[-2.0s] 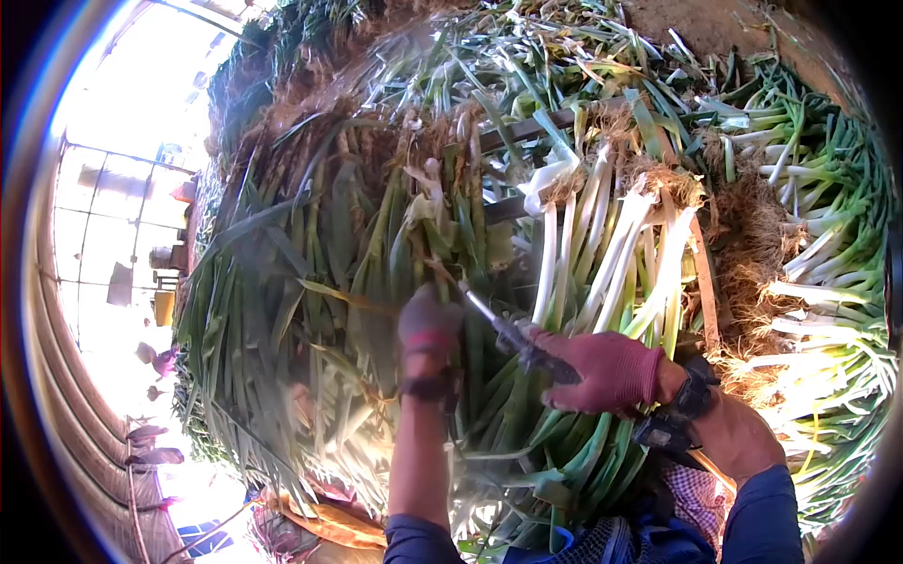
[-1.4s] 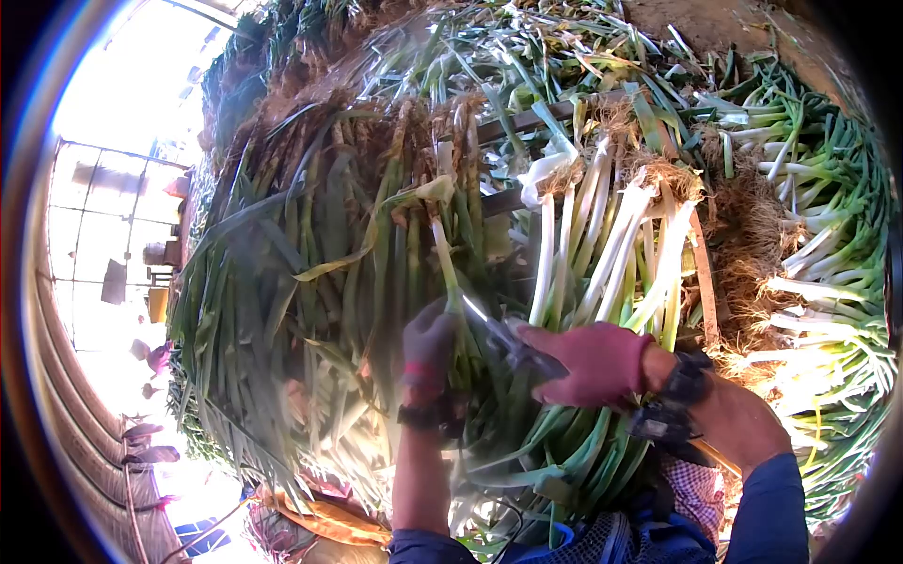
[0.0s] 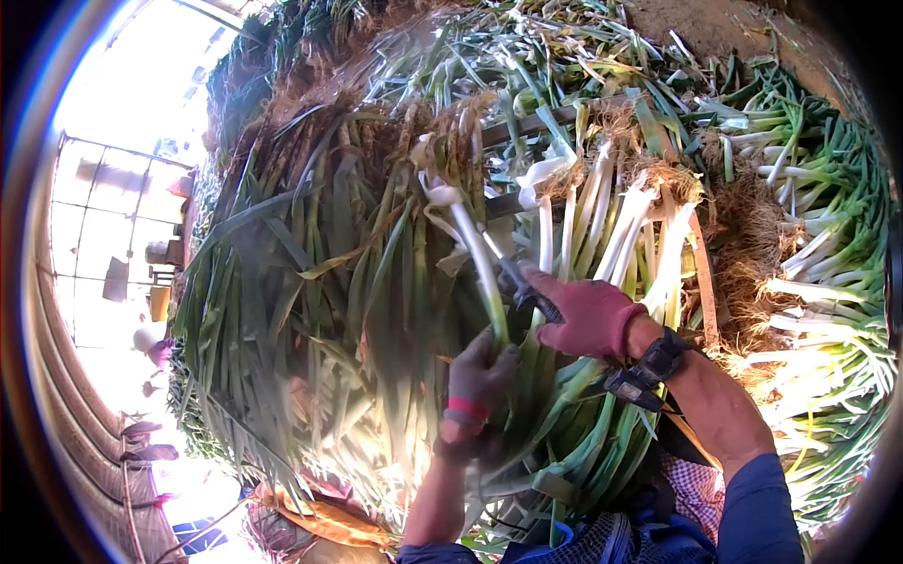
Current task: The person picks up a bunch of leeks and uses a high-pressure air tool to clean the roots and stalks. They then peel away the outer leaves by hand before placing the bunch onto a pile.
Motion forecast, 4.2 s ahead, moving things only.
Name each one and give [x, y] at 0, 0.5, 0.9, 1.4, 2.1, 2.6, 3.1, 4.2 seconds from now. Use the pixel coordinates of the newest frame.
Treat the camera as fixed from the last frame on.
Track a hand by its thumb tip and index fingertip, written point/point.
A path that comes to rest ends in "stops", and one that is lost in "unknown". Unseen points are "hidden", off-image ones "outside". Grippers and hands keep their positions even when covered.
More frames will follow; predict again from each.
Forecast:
air blow gun: [519, 285] [560, 264] [533, 306] [502, 334] [465, 262] [532, 328] [572, 275] [494, 337]
single leek: [498, 321] [559, 315] [559, 315] [559, 315] hidden hidden hidden hidden
single leek: hidden hidden [433, 257] [440, 310] [450, 327] [469, 340] [511, 332] [473, 317]
left hand: [512, 347]/[503, 325] [450, 267]/[441, 251] [435, 262]/[422, 255] [450, 339]/[444, 325] [466, 359]/[462, 338] [489, 365]/[482, 341] [518, 378]/[512, 353] [449, 337]/[433, 340]
right hand: [543, 337]/[533, 267] [575, 313]/[574, 242] [556, 364]/[547, 289] [528, 382]/[515, 306] [478, 293]/[474, 234] [562, 385]/[552, 306] [585, 330]/[581, 259] [515, 372]/[507, 303]

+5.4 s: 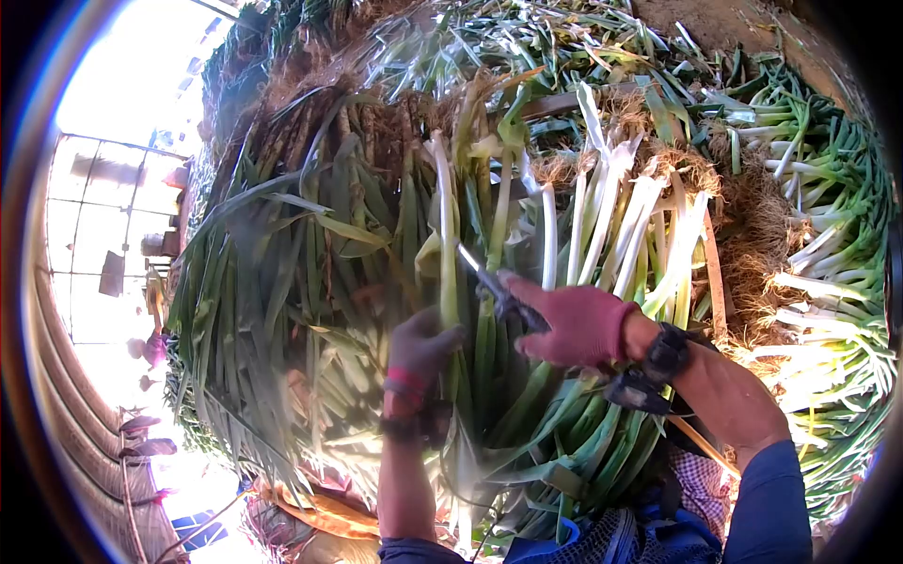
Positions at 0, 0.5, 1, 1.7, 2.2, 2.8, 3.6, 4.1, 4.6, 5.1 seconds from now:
air blow gun: [505, 299] [508, 265] [561, 268] [535, 313] [511, 341] [471, 206] [540, 316] [550, 297] [540, 317] [536, 317]
single leek: [450, 310] [478, 326] [566, 352] [536, 337] stops
single leek: hidden hidden hidden [433, 250] [457, 289] [457, 289] [515, 343] [567, 365] stops
single leek: hidden hidden hidden hidden hidden hidden hidden [425, 260] [468, 302] [454, 270]
left hand: [458, 328]/[453, 313] [489, 352]/[484, 337] [567, 395]/[556, 372] [437, 260]/[424, 249] [464, 317]/[448, 305] [468, 322]/[445, 304] [524, 374]/[509, 352] [440, 257]/[408, 243] [500, 352]/[480, 358] [463, 251]/[454, 251]
right hand: [525, 349]/[519, 274] [525, 310]/[526, 241] [580, 324]/[570, 246] [564, 373]/[553, 295] [537, 380]/[519, 307] [491, 243]/[490, 188] [572, 380]/[556, 295] [575, 353]/[561, 268] [576, 372]/[557, 287] [566, 370]/[549, 290]

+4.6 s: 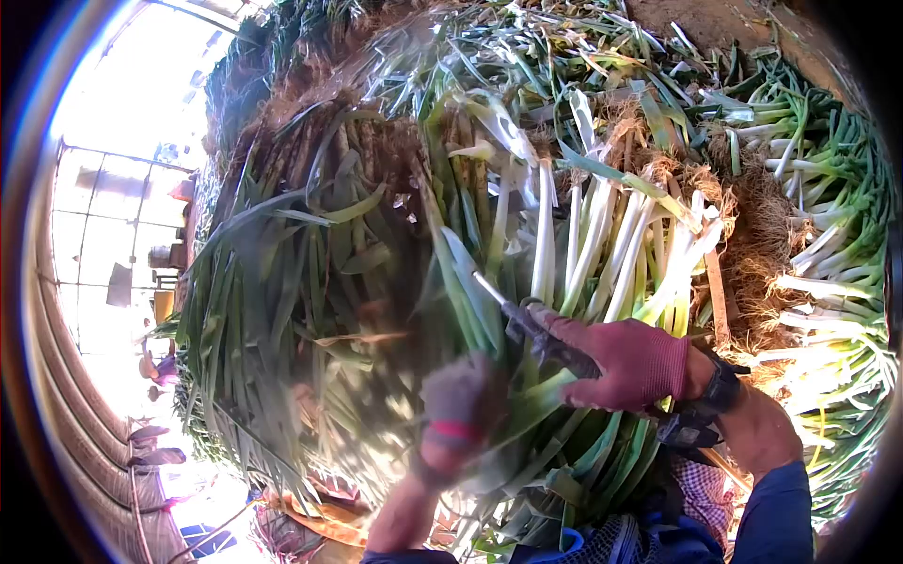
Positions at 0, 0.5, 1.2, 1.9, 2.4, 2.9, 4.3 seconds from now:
air blow gun: [533, 333] [530, 332] [478, 279] [466, 232] [533, 336] [585, 340] [741, 392]
single leek: [466, 317] [453, 285] [462, 290] [465, 280] [447, 279] [498, 279] [525, 292]
left hand: [498, 366]/[478, 372] [461, 266]/[453, 266] [482, 302]/[454, 288] [493, 294]/[462, 291] [462, 301]/[447, 293] [506, 310]/[488, 297] [516, 272]/[504, 255]
right hand: [569, 387]/[551, 302] [560, 385]/[544, 305] [502, 318]/[492, 253] [490, 253]/[477, 207] [569, 390]/[549, 307] [616, 408]/[602, 315] [731, 411]/[734, 393]

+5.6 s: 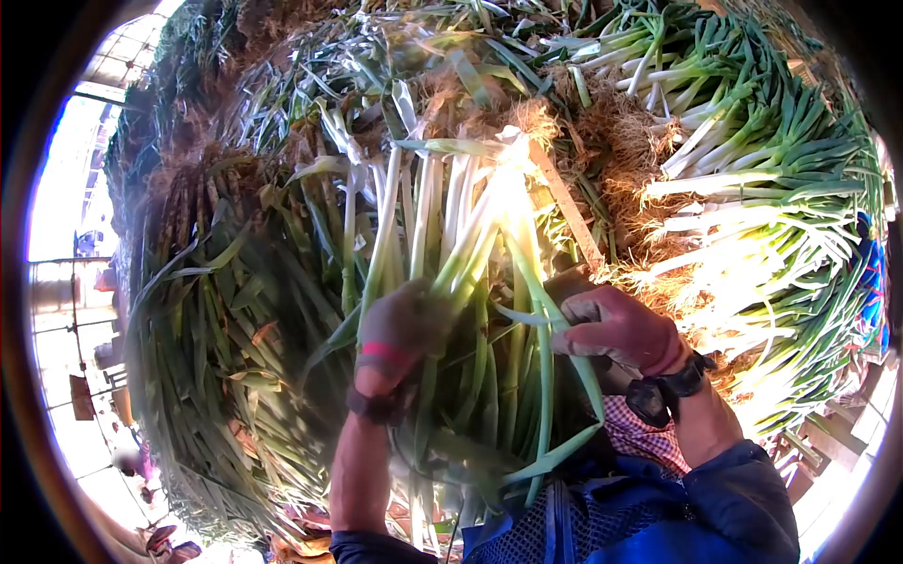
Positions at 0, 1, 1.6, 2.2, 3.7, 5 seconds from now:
single leek: [451, 296] [434, 313] [442, 303] [442, 303] hidden hidden
bunch of peeled leeks: [473, 303] [450, 299] [439, 278] [437, 278] [435, 246] [436, 250]
left hand: [453, 303]/[434, 286] [427, 364]/[418, 342] [376, 224]/[350, 211] [358, 241]/[357, 237] [420, 244]/[393, 250] [411, 247]/[417, 248]
right hand: [557, 335]/[566, 345] [500, 220]/[485, 217] [492, 228]/[483, 229] [487, 226]/[479, 225] [467, 228]/[460, 234] [461, 231]/[453, 236]

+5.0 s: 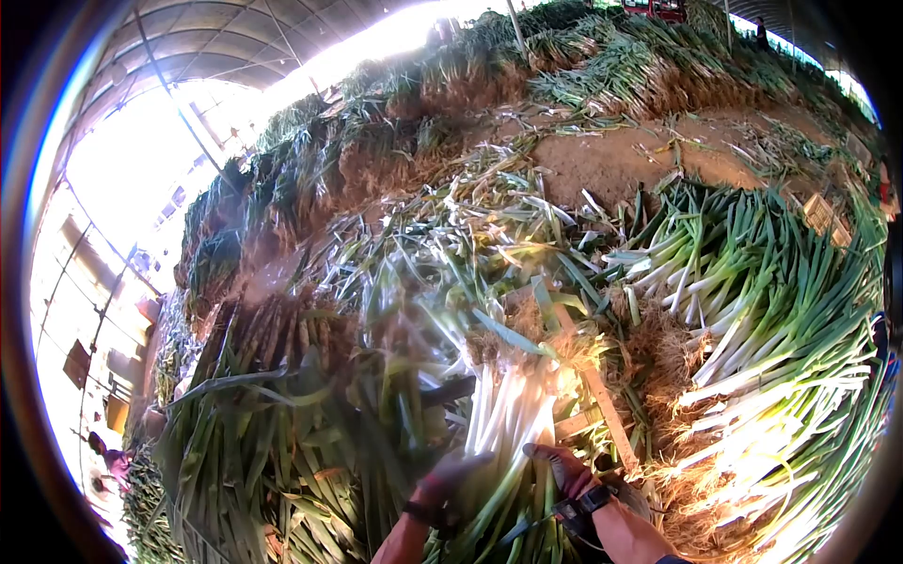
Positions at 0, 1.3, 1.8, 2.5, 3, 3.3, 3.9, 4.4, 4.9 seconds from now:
bunch of peeled leeks: [505, 451] [472, 505] outside outside outside outside outside outside outside
loose outer leek leaves: hidden hidden hidden hidden [374, 545] [390, 530] [410, 533] [480, 396] [460, 458]
left hand: [489, 449]/[491, 448] [452, 519]/[453, 480] outside outside outside outside outside outside outside
right hand: [530, 442]/[521, 443] [503, 504]/[490, 478] outside outside outside outside outside/[435, 533] [478, 335]/[487, 319] [474, 542]/[474, 528]

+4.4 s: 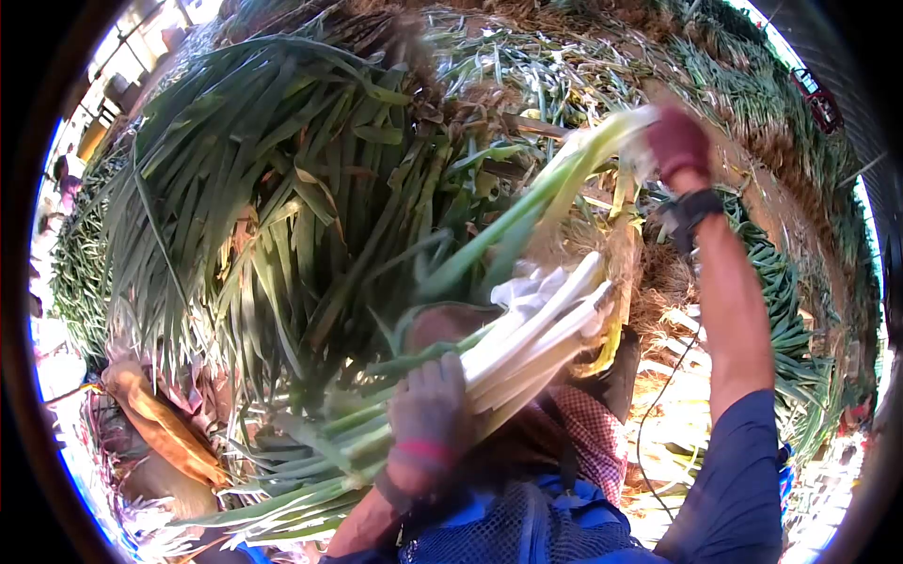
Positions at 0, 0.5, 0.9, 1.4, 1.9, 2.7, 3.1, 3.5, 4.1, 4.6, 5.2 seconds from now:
bunch of peeled leeks: [459, 384] [462, 387] [464, 395] [467, 405] [475, 402] [476, 393] [465, 392] [467, 389] [475, 382] [455, 379] [443, 395]
loose outer leek leaves: [557, 183] [535, 211] [535, 211] [535, 211] [535, 211] [535, 211] hidden hidden hidden hidden hidden
left hand: [480, 401]/[449, 353] [482, 401]/[451, 351] [486, 403]/[458, 352] [493, 409]/[471, 363] [496, 413]/[474, 361] [495, 415]/[473, 363] [495, 413]/[461, 361] [499, 413]/[460, 359] [487, 409]/[456, 354] [468, 409]/[426, 358] [458, 425]/[408, 370]
right hand: [645, 121]/[651, 119] [538, 287]/[539, 275] [533, 241]/[535, 218] [531, 205]/[531, 197] [533, 304]/[530, 272] [567, 296]/[592, 271] [669, 124]/[680, 124] [592, 279]/[608, 259] [590, 209]/[589, 204] [579, 140]/[583, 139] [577, 291]/[572, 274]

